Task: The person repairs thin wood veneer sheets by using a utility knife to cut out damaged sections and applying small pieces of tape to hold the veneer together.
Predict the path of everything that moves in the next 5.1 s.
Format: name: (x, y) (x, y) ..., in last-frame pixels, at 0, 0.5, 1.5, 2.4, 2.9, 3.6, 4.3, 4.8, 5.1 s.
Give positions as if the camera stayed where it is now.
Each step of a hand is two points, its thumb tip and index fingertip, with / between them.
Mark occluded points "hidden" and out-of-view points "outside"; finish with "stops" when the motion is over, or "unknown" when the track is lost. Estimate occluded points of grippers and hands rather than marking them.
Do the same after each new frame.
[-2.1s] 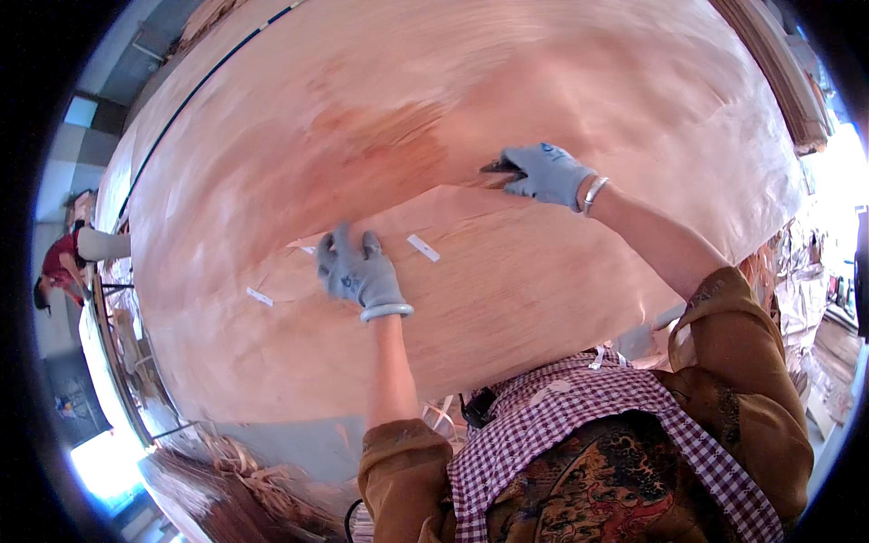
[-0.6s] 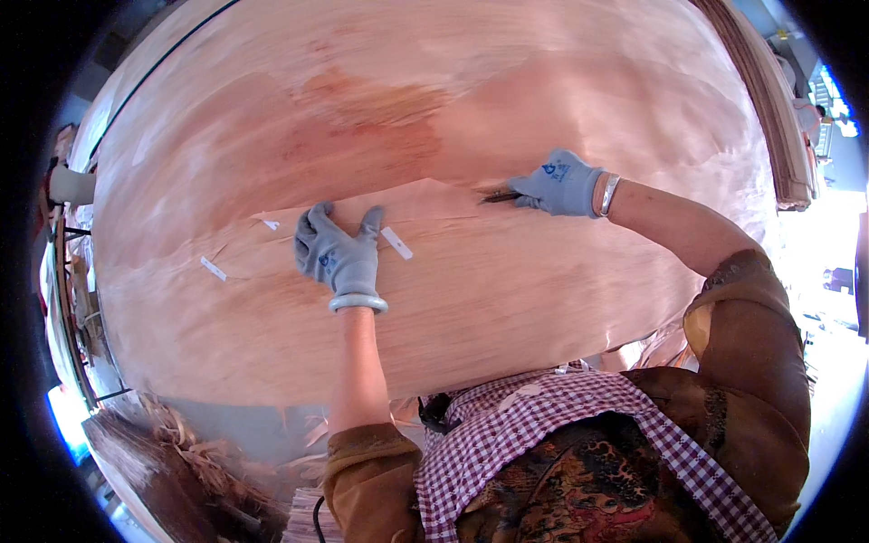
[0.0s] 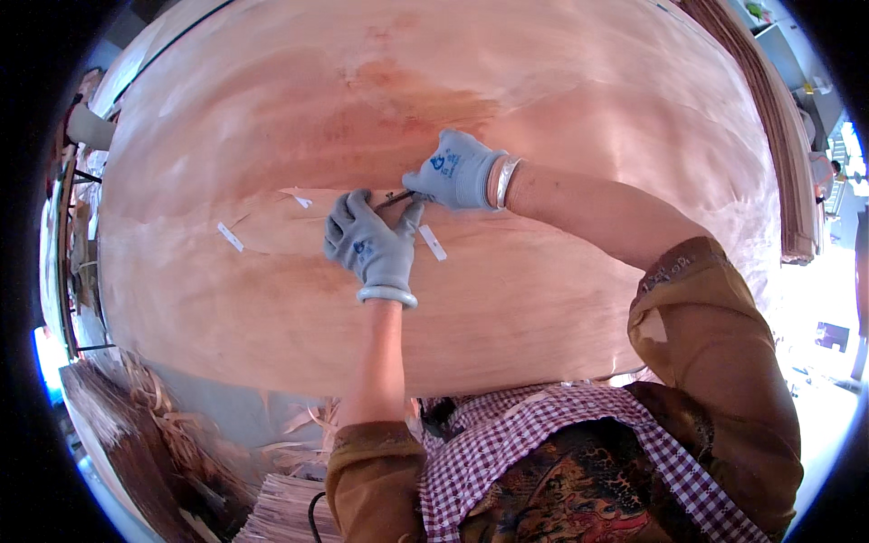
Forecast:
black utility knife: (396, 198) (468, 189) (521, 212) (455, 183) (450, 187) (514, 417) (576, 391) (464, 404) (464, 409)
long tapered veneer strip: (396, 201) (396, 201) (396, 201) (350, 181) (275, 265) (292, 236) stops
short white tape strip: hidden hidden hidden hidden hidden hidden (515, 465) (515, 465) (483, 462)
left hand: (415, 208)/(366, 196) (410, 208)/(362, 194) (396, 202)/(348, 181) (392, 203)/(365, 182) (248, 299)/(259, 270) (408, 231)/(411, 212) (389, 218)/(393, 200) (381, 211)/(386, 194) (378, 216)/(383, 199)
right hand: (431, 195)/(435, 187) (510, 200)/(506, 192) (531, 223)/(531, 200) (447, 215)/(439, 210) (446, 214)/(438, 211) (501, 438)/(491, 428) (554, 405)/(547, 416) (456, 415)/(454, 396) (451, 426)/(450, 417)

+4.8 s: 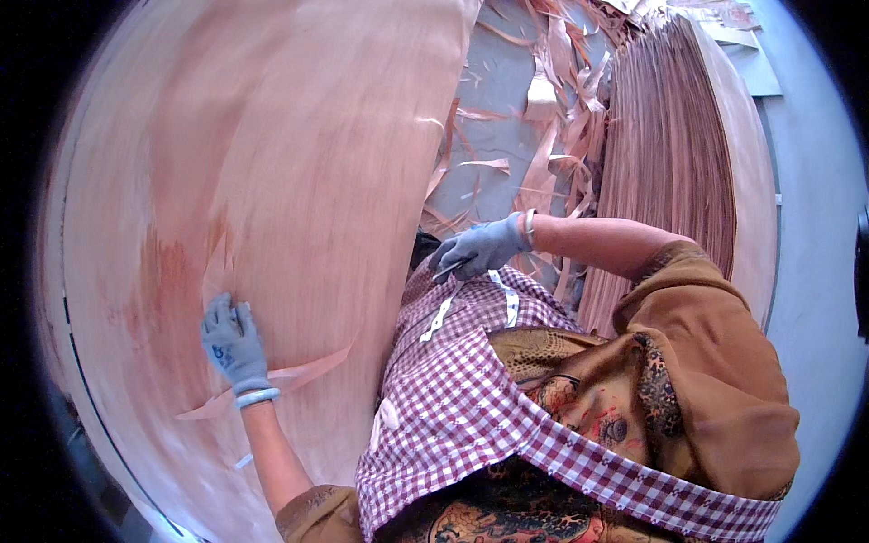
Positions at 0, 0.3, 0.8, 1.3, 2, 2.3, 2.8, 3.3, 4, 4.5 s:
black utility knife: (452, 267) (463, 267) (485, 211) (212, 239) (249, 252) (251, 262) (257, 268) (259, 342) (204, 340) (225, 364)
short white tape strip: (496, 278) (478, 290) (455, 283) (148, 350) (198, 314) (201, 307) (204, 301) (199, 301) stops
small white tape piece: hidden hidden hidden hidden hidden hidden hidden (239, 375) (201, 370) (198, 375)
left hand: (240, 307)/(229, 299) (245, 310)/(233, 302) (251, 312)/(236, 301) (250, 306)/(234, 292) (247, 301)/(225, 281) (247, 303)/(223, 277) (249, 312)/(230, 275) (238, 325)/(218, 292) (236, 372)/(211, 359) (242, 372)/(220, 354)
right hand: (459, 280)/(441, 275) (474, 287)/(469, 283) (497, 232)/(490, 226) (225, 270)/(231, 253) (260, 282)/(274, 281) (264, 290)/(279, 287) (272, 296)/(279, 289) (269, 351)/(279, 344) (221, 351)/(224, 339) (238, 367)/(242, 358)

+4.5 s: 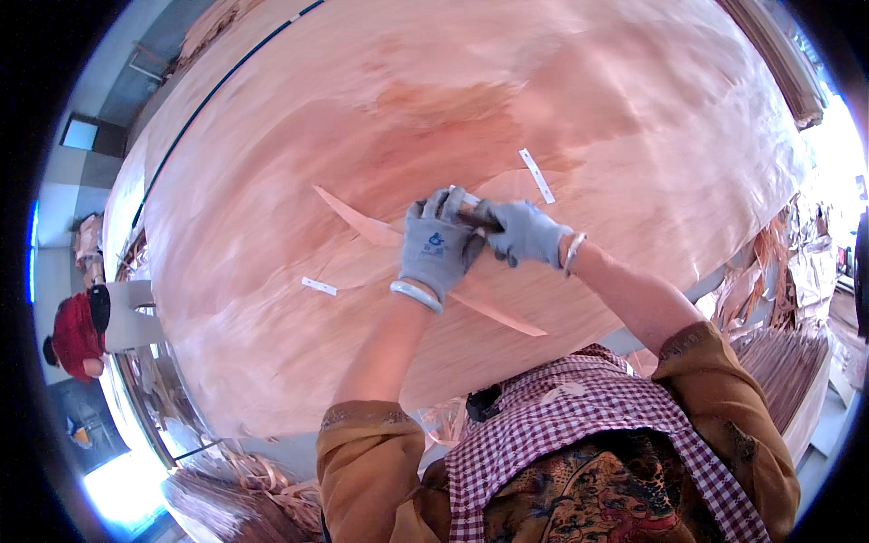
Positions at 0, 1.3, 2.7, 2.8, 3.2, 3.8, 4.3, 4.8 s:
black utility knife: (477, 219) (360, 246) (248, 439) (239, 440) (220, 438) (200, 415) (188, 419) (181, 425)
left hand: (477, 240)/(483, 210) (486, 491)/(486, 488) (353, 500)/(353, 495) (331, 496)/(331, 491) (248, 465)/(248, 460) (180, 399)/(185, 392) (167, 401)/(174, 400) (160, 399)/(168, 399)
right hand: (489, 235)/(493, 235) (367, 274)/(382, 270) (252, 448)/(261, 443) (242, 448)/(247, 445) (227, 454)/(231, 449) (207, 431)/(208, 425) (189, 430)/(193, 428) (180, 432)/(184, 430)

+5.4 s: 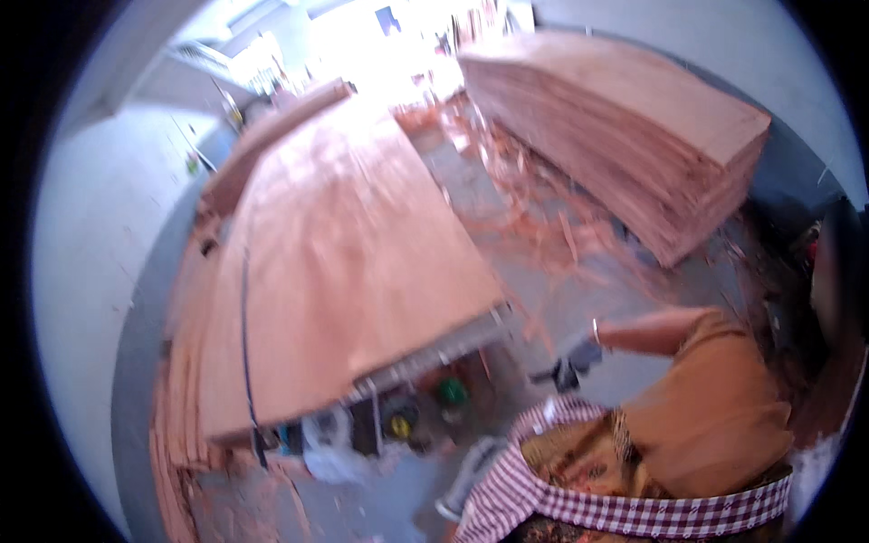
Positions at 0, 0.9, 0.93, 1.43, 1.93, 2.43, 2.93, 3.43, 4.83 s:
black utility knife: (546, 376) (526, 404) (521, 406) (521, 385) (557, 374) (528, 365) (480, 343) (453, 370) (458, 404)
long white perforated tape strip: hidden hidden hidden hidden (541, 414) (541, 414) (541, 414) (507, 415) hidden
left hand: (500, 456)/(505, 441) (501, 460)/(507, 439) (503, 457)/(508, 437) (496, 433)/(503, 425) (493, 425)/(502, 420) (488, 442)/(501, 437) (449, 433)/(460, 427) (456, 415)/(450, 414) (467, 435)/(456, 434)
right hand: (565, 382)/(561, 384) (539, 407)/(528, 412) (538, 411)/(527, 415) (534, 393)/(529, 398) (558, 387)/(565, 391) (528, 377)/(522, 375) (476, 359)/(470, 360) (459, 390)/(450, 396) (463, 419)/(465, 425)

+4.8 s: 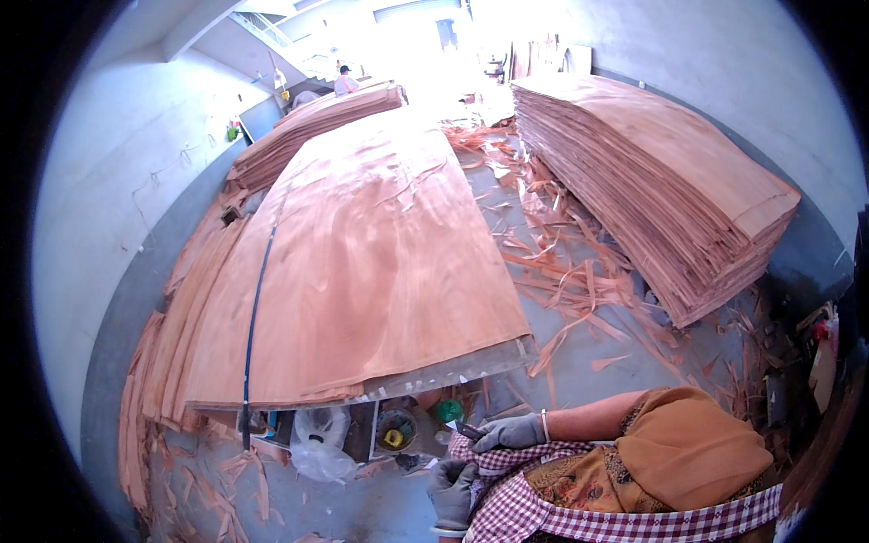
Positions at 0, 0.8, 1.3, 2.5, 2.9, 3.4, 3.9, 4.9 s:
black utility knife: (470, 433) (470, 432) (466, 435) (470, 435) (473, 434) (487, 410) (472, 407) (509, 405)
left hand: (475, 466)/(461, 463) (461, 463)/(461, 470) (459, 464)/(461, 472) (464, 469)/(464, 477) (464, 471)/(466, 479) (455, 473)/(453, 478) (451, 471)/(450, 461) (448, 478)/(452, 480)
right hand: (472, 448)/(473, 455) (473, 449)/(464, 449) (471, 453)/(472, 455) (476, 456)/(475, 458) (475, 454)/(476, 459) (487, 434)/(479, 439) (474, 427)/(468, 433) (518, 414)/(518, 410)

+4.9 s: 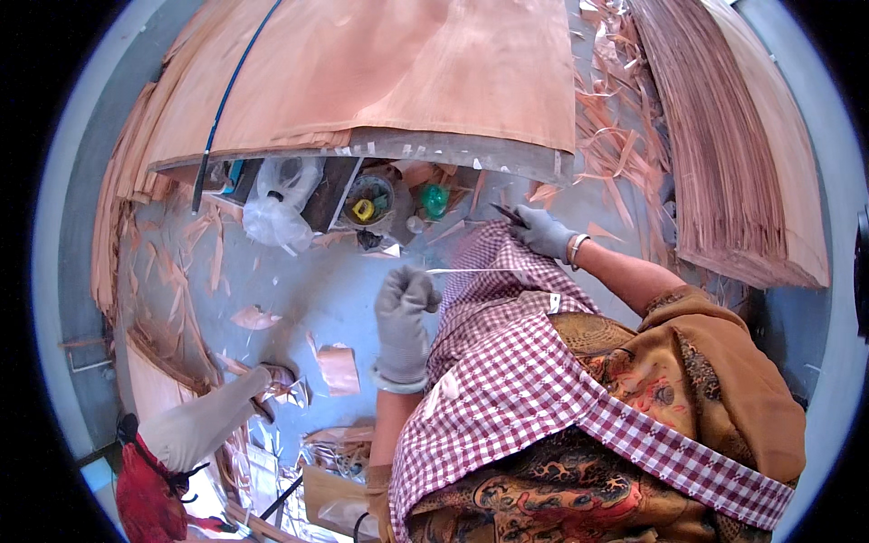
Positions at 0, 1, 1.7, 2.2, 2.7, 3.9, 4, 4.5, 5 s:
black utility knife: (511, 216) (386, 222) (329, 206) (352, 223) (418, 222) (531, 260) (572, 246) (695, 260) (679, 246)
long white perforated tape strip: (468, 270) (373, 245) (346, 230) (293, 257) (336, 213) (367, 233) (475, 218) (682, 257) (654, 223)
left hand: (419, 278)/(423, 282) (341, 253)/(333, 254) (279, 234)/(268, 221) (227, 274)/(214, 265) (270, 201)/(266, 188) (473, 311)/(479, 281) (547, 284)/(554, 262) (671, 241)/(682, 233) (634, 188)/(638, 182)
right hand: (516, 231)/(517, 226) (395, 251)/(399, 254) (333, 233)/(336, 236) (356, 247)/(360, 255) (415, 239)/(409, 240) (548, 288)/(522, 268) (579, 281)/(551, 252) (690, 278)/(675, 273) (671, 253)/(667, 255)

